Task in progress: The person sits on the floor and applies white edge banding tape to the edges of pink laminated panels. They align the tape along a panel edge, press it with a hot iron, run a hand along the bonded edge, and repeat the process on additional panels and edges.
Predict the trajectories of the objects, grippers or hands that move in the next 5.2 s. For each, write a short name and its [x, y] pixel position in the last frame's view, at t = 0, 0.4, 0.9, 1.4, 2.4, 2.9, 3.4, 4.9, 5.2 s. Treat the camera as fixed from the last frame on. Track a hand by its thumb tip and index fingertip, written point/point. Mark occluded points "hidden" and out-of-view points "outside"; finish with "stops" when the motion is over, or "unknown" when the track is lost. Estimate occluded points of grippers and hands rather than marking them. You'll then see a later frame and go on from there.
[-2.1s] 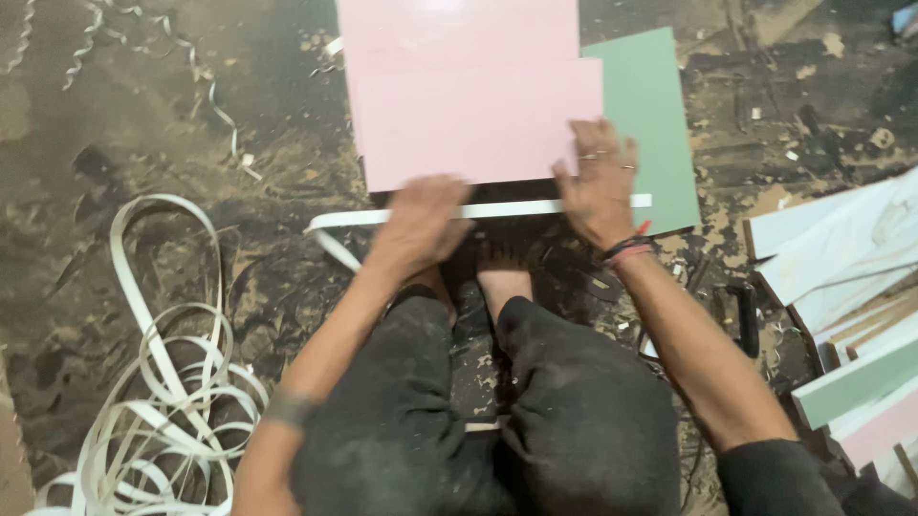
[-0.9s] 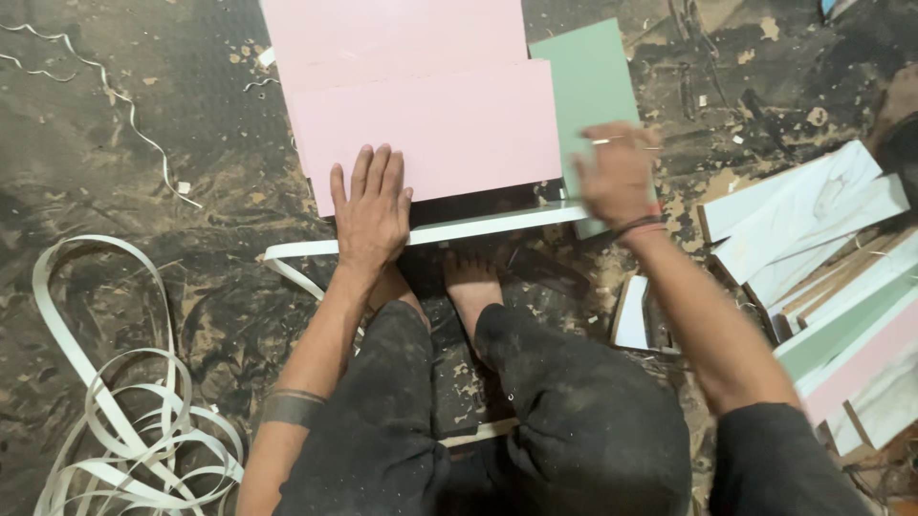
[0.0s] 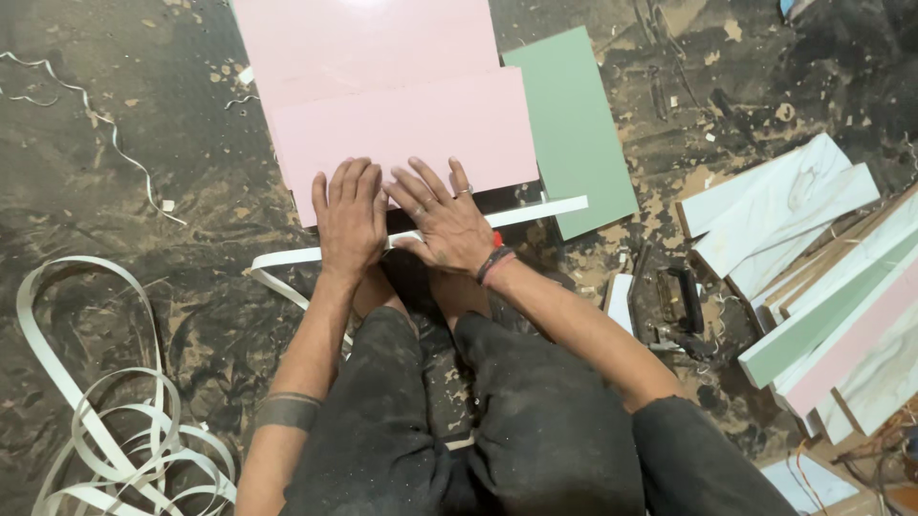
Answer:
green laminated panel: [452, 229] [454, 232] [446, 256] [441, 254] [441, 251] [442, 252] [447, 249] [479, 223] [481, 229]
long white edge banding tape: [290, 257] [290, 260] [278, 282] [291, 252] [294, 246] [273, 253] [326, 330] outside outside
left hand: [384, 194]/[375, 166] [402, 211]/[390, 184] [396, 261]/[381, 249] [405, 236]/[393, 243] [399, 225]/[390, 236] [377, 263]/[364, 225] [389, 251]/[382, 225] [417, 235]/[407, 209] [421, 238]/[412, 212]
right hand: [387, 248]/[383, 185] [521, 243]/[521, 197] [446, 305]/[431, 233] [441, 263]/[437, 240] [447, 223]/[476, 232] [513, 226]/[532, 226] [498, 246]/[487, 222] [683, 257]/[695, 274] [668, 251]/[657, 268]

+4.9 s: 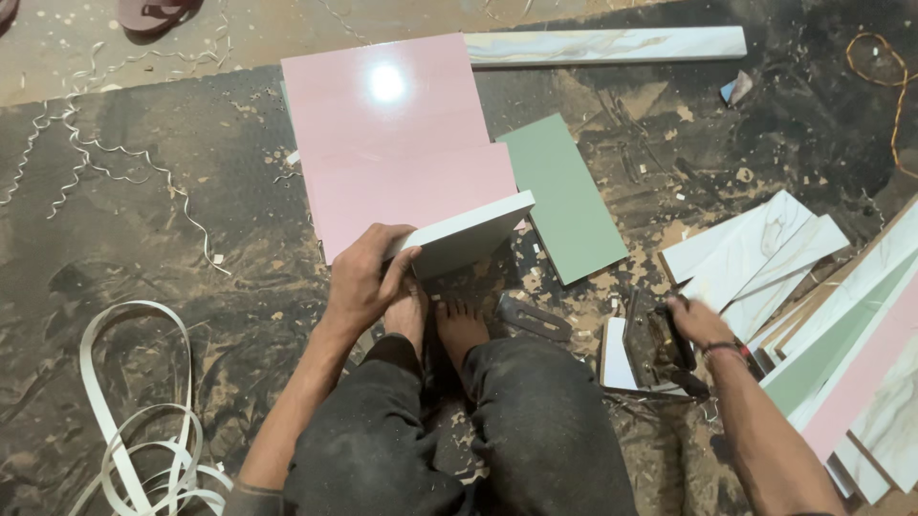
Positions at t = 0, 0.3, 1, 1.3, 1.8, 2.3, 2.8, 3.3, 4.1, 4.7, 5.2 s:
green laminated panel: [466, 241] [468, 244] [459, 254] [443, 258] [418, 265] [430, 264] [433, 270] [438, 259] [427, 283] [475, 247] [467, 247]
old electric iron: [660, 343] [647, 347] [573, 226] [519, 225] [431, 241] [425, 246] [426, 247] [487, 231] [415, 261] [649, 287] [674, 368]
left hand: [418, 250]/[410, 230] [421, 252]/[414, 232] [423, 253]/[416, 236] [422, 248]/[416, 234] [394, 237]/[403, 246] [420, 235]/[420, 244] [419, 260]/[415, 231] [418, 257]/[416, 239] [414, 259]/[414, 242] [417, 258]/[417, 241] [405, 260]/[411, 246]
right hand: [662, 291]/[678, 310] [646, 284]/[642, 304] [560, 118]/[577, 156] [498, 134]/[525, 158] [403, 135]/[451, 179] [401, 136]/[447, 177] [402, 140]/[428, 176] [470, 139]/[496, 160] [376, 177]/[404, 179] [651, 237]/[653, 235] [675, 314]/[677, 326]

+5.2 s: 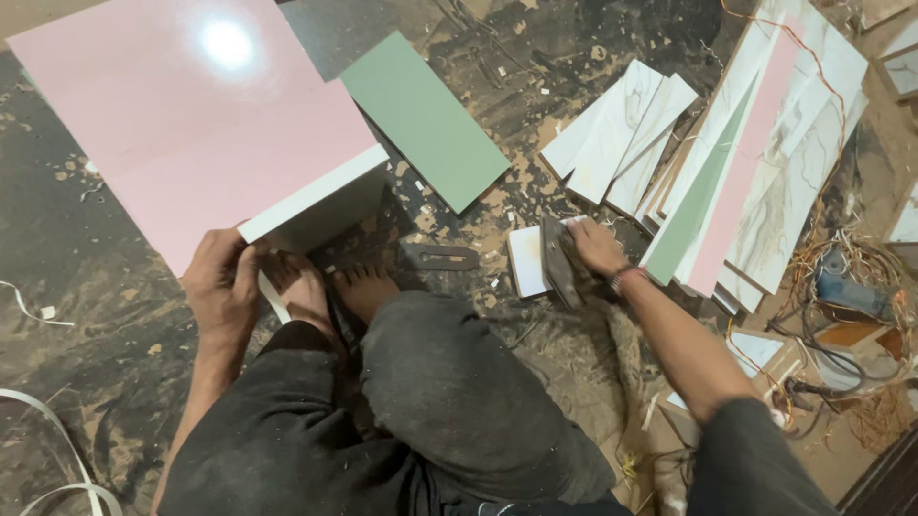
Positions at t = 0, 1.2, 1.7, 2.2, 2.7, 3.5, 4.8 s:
green laminated panel: [323, 208] [326, 204] [334, 204] [321, 206] [335, 202] [333, 206] [365, 202]
old electric iron: [571, 261] [550, 253] stops
left hand: [254, 244]/[254, 227] [264, 242]/[255, 216] [277, 240]/[258, 215] [276, 234]/[275, 222] [271, 232]/[261, 208] [269, 227]/[264, 202] [293, 226]/[288, 203]
right hand: [559, 209]/[567, 220] [425, 145]/[414, 127] [189, 276]/[146, 191] [133, 208]/[155, 167] [325, 120]/[340, 119] [353, 230]/[301, 145] [435, 174]/[438, 109]

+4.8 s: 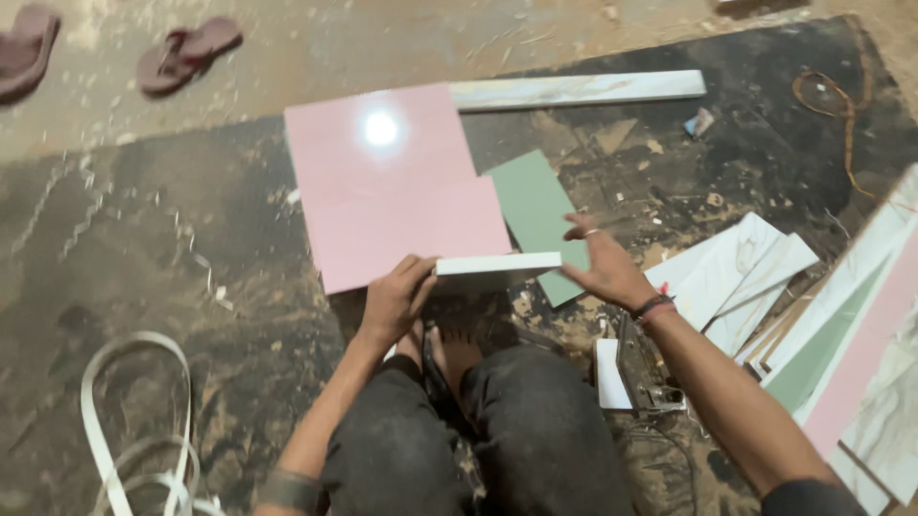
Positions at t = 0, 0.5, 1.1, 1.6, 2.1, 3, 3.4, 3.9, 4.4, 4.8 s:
green laminated panel: [495, 272] [491, 284] [489, 277] [484, 279] [446, 276] [444, 301] [449, 295] [459, 287] [468, 287] [470, 285]
old electric iron: [647, 373] [647, 373] [647, 373] [647, 373] [647, 373] [647, 373] [647, 373] [647, 373] [647, 373] [636, 344]
long white edge banding tape: [143, 466] [143, 466] [143, 466] [143, 466] [416, 270] [402, 289] [414, 280] [414, 268] stops
left hand: [435, 276]/[437, 258] [430, 291]/[431, 269] [431, 288]/[432, 266] [431, 288]/[432, 266] [382, 297]/[382, 285] [359, 319]/[362, 299] [376, 313]/[372, 302] [453, 297]/[452, 276] [467, 292]/[463, 278] [466, 290]/[460, 281]
right hand: [554, 265]/[568, 215] [451, 293]/[452, 240] [527, 184]/[516, 186] [469, 248]/[482, 221] [508, 255]/[499, 242] [526, 282]/[524, 266] [525, 277]/[526, 261] [527, 278]/[528, 263] [526, 278]/[526, 264] [633, 301]/[650, 299]

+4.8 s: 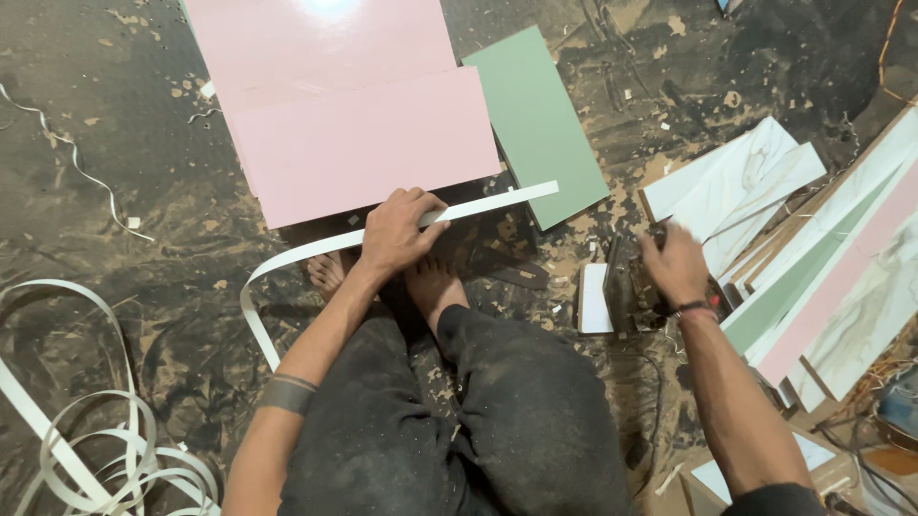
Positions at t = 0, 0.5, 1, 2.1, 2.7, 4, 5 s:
green laminated panel: [452, 218] [444, 219] [444, 217] [416, 227] [428, 228] [415, 232] [434, 228]
old electric iron: [638, 284] [640, 291] [584, 196] [479, 204] [530, 193] [510, 200] [330, 253]
long white edge banding tape: [387, 232] [374, 235] [371, 235] [347, 240] [351, 243] [367, 236] [296, 261]
left hand: [447, 224]/[439, 212] [447, 225]/[439, 212] [446, 222]/[439, 211] [391, 239]/[386, 223] [396, 239]/[390, 225] [359, 246]/[351, 233] [338, 236]/[333, 237]
right hand: [636, 231]/[653, 226] [631, 241]/[639, 242] [608, 142]/[606, 154] [475, 160]/[486, 159] [529, 139]/[540, 138] [516, 154]/[519, 145] [342, 202]/[360, 195]

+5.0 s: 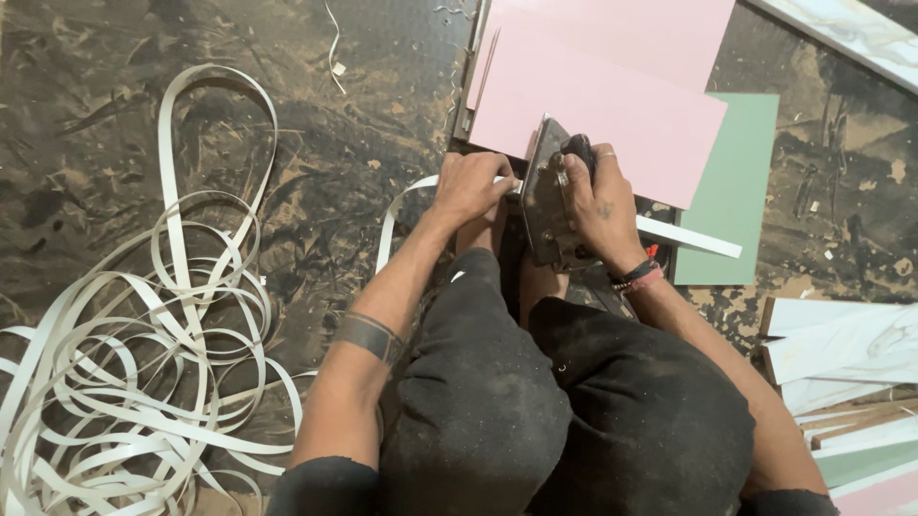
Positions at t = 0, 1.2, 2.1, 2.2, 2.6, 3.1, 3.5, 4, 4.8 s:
green laminated panel: [624, 225] [622, 227] [600, 223] [615, 230] [661, 234] [673, 233] [653, 221] [650, 223] [640, 219]
old electric iron: [556, 195] [554, 199] [683, 235] [734, 246] [757, 341] [728, 372] stops
long white edge banding tape: [495, 183] [413, 206] [206, 281] stops
left hand: [515, 182]/[506, 180] [454, 196]/[453, 192] [509, 197]/[519, 179] [508, 197]/[516, 179] [527, 204]/[535, 174] [527, 195]/[533, 179] [523, 193]/[525, 179] [572, 236]/[606, 198] [574, 181]/[580, 140]
right hand: [570, 157]/[579, 158] [570, 157]/[582, 157] [705, 195]/[714, 192] [763, 209]/[768, 212] [764, 308]/[760, 311] [754, 287]/[758, 286] [630, 179]/[678, 141] [689, 193]/[724, 167] [654, 191]/[675, 168]

